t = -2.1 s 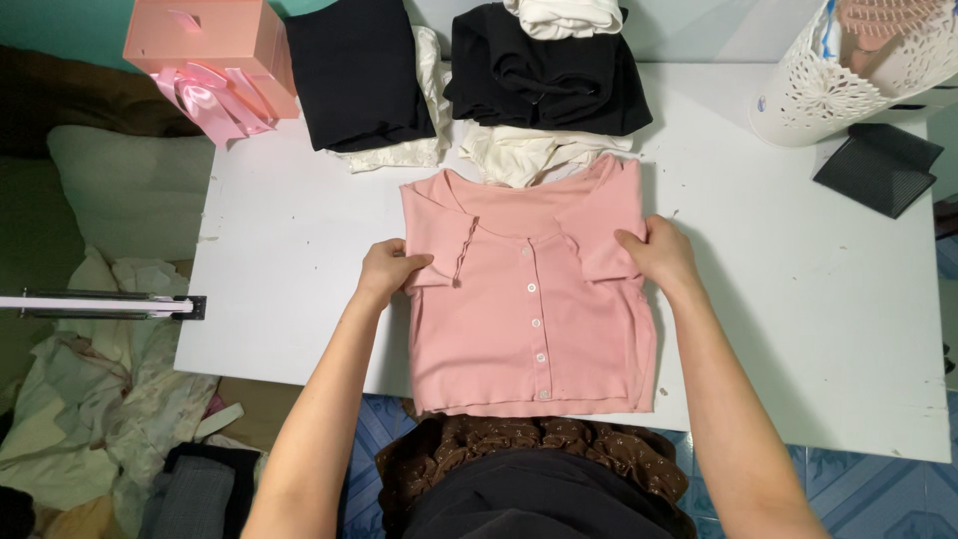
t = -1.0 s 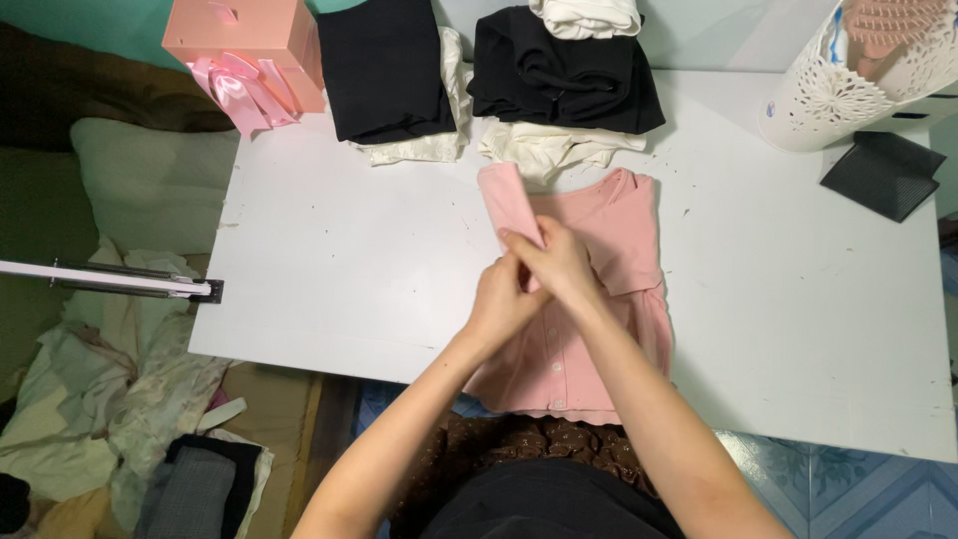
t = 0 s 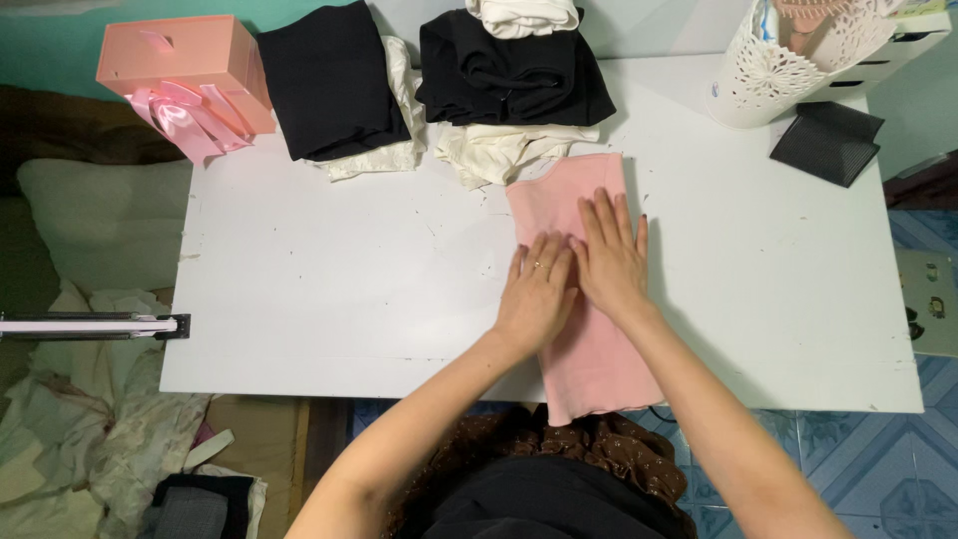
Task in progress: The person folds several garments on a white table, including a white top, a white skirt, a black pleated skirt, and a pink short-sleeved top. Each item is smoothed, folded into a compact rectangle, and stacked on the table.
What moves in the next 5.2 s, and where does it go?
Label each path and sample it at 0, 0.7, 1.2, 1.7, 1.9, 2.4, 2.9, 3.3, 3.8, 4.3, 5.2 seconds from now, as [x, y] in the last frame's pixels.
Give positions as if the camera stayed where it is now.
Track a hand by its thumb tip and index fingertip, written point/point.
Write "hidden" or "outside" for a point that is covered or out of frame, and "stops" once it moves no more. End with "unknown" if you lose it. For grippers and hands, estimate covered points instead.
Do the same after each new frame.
pink short-sleeved top: [584, 287] [587, 298] [582, 141] [560, 276] [564, 292] [571, 294] [563, 288] [565, 282] [562, 280] [566, 285] [571, 265]
left hand: [574, 298]/[563, 252] [535, 243]/[523, 246] [511, 129]/[519, 100] [524, 327]/[533, 295] [519, 308]/[525, 289] [536, 348]/[526, 329] [514, 289]/[521, 295] [515, 275]/[487, 230] [543, 292]/[535, 247] [512, 346]/[528, 302] [540, 246]/[495, 230]
right hand: [576, 241]/[589, 199] [584, 222]/[595, 218] [624, 117]/[615, 79] [578, 340]/[584, 293] [586, 321]/[591, 289] [596, 311]/[600, 289] [589, 285]/[603, 258] [587, 275]/[618, 240] [567, 276]/[578, 233] [586, 362]/[579, 301] [607, 230]/[630, 231]

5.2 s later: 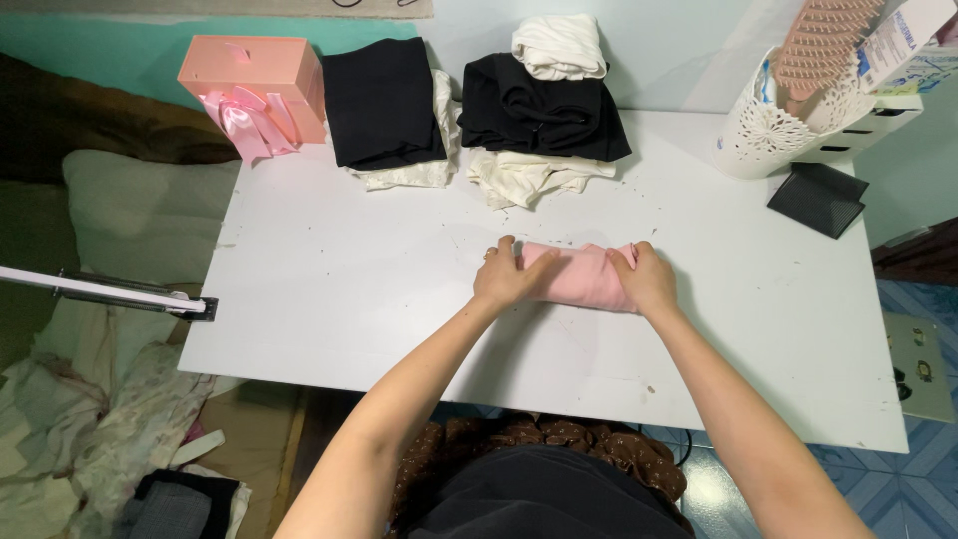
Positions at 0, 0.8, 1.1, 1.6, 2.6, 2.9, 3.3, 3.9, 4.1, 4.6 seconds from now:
pink short-sleeved top: [578, 279] [563, 277] [541, 273] [539, 146] [386, 55] [395, 51] [385, 45] stops
left hand: [551, 259]/[508, 244] [546, 270]/[544, 256] [526, 264]/[542, 248] [521, 166]/[496, 154] [353, 57]/[320, 48] [386, 77]/[370, 51] [421, 118]/[419, 108] [229, 356]/[217, 342] [163, 474]/[146, 466] outside
right hand: [611, 252]/[631, 256] [566, 294]/[559, 237] [540, 299]/[519, 223] [540, 145]/[538, 143] [413, 78]/[441, 72] [419, 79]/[432, 43] [429, 117]/[431, 115] [247, 349]/[237, 341] [163, 466]/[148, 463] outside

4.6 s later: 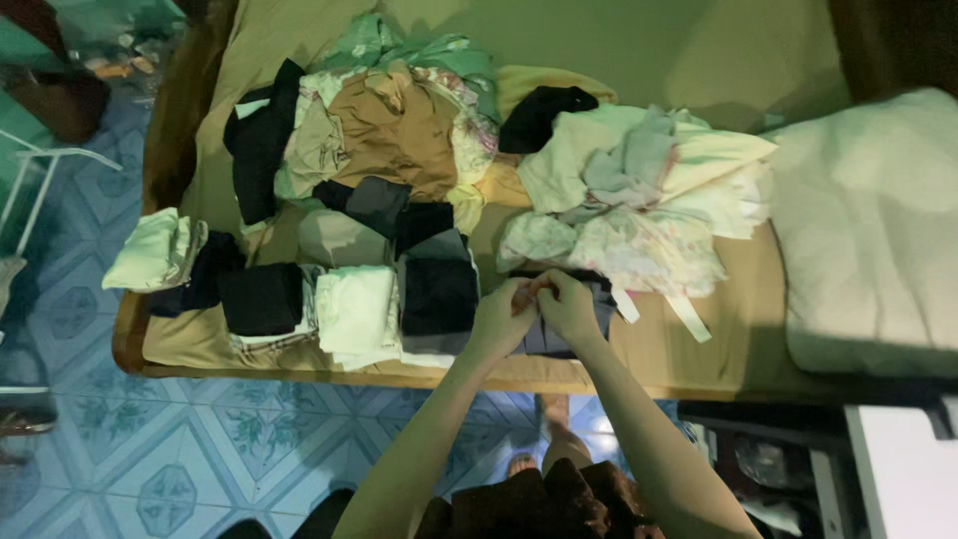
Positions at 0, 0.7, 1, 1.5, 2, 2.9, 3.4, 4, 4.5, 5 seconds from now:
tan pleated skirt: [394, 135] [394, 135] [382, 145] [394, 151] [463, 192] outside outside outside outside outside
left hand: [533, 304]/[529, 284] [447, 238]/[439, 228] [417, 280]/[413, 277] [447, 221]/[405, 212] [446, 180]/[460, 173] outside outside outside outside outside
right hand: [543, 289]/[537, 286] [467, 199]/[462, 182] [441, 178]/[436, 161] [466, 183]/[477, 184] [566, 242]/[562, 236] outside outside outside outside outside

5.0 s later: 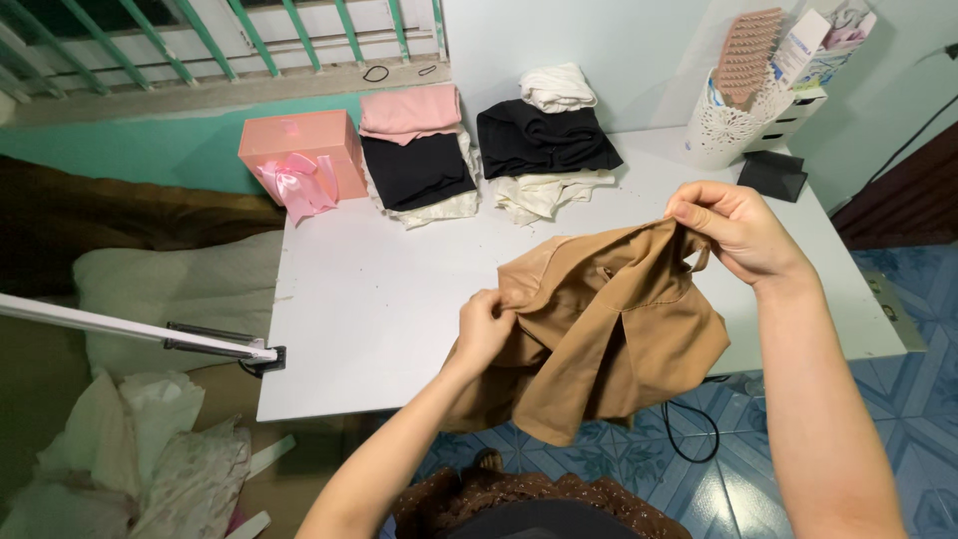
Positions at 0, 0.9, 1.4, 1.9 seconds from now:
tan pleated skirt: [596, 329] [564, 336] [515, 335] [496, 358]
left hand: [508, 309]/[506, 301] [496, 283]/[501, 282] [387, 306]/[386, 319] [371, 370]/[356, 380]
right hand: [682, 206]/[672, 214] [623, 224]/[617, 235] [519, 283]/[527, 279] [439, 297]/[448, 285]

